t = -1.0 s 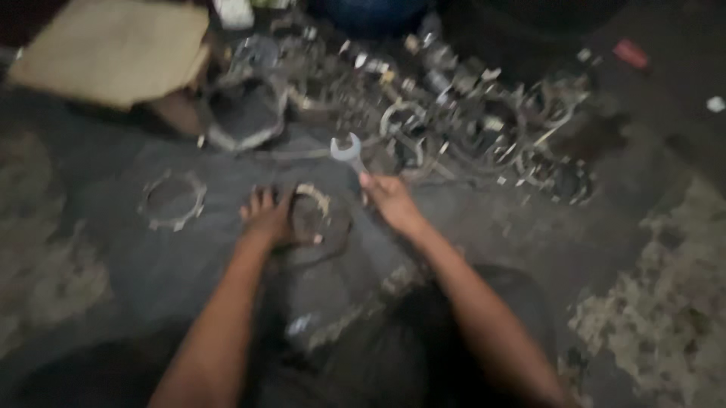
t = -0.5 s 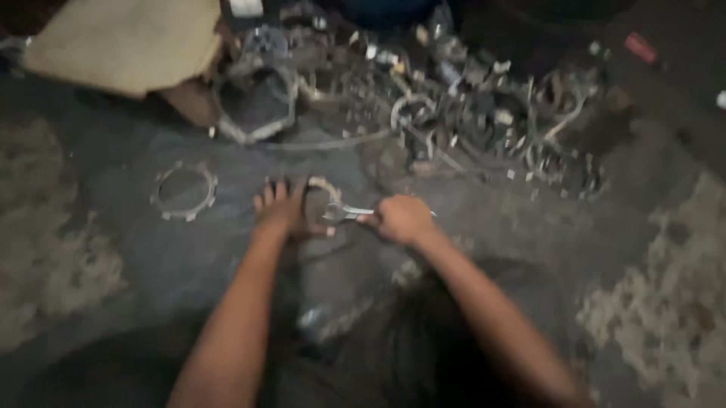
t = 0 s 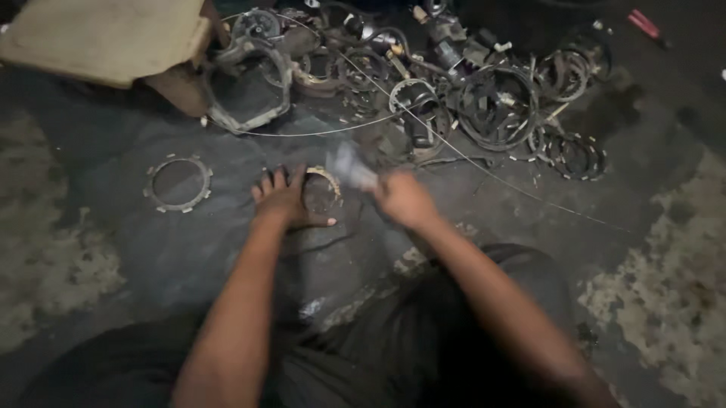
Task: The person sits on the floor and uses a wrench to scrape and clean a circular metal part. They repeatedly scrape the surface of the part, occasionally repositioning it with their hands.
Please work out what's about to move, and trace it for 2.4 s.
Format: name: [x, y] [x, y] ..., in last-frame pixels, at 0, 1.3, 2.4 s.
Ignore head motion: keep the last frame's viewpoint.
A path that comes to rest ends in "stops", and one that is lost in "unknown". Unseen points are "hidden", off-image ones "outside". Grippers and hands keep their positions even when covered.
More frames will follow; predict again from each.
silver open-end wrench: [368, 179] [362, 193] [362, 193]

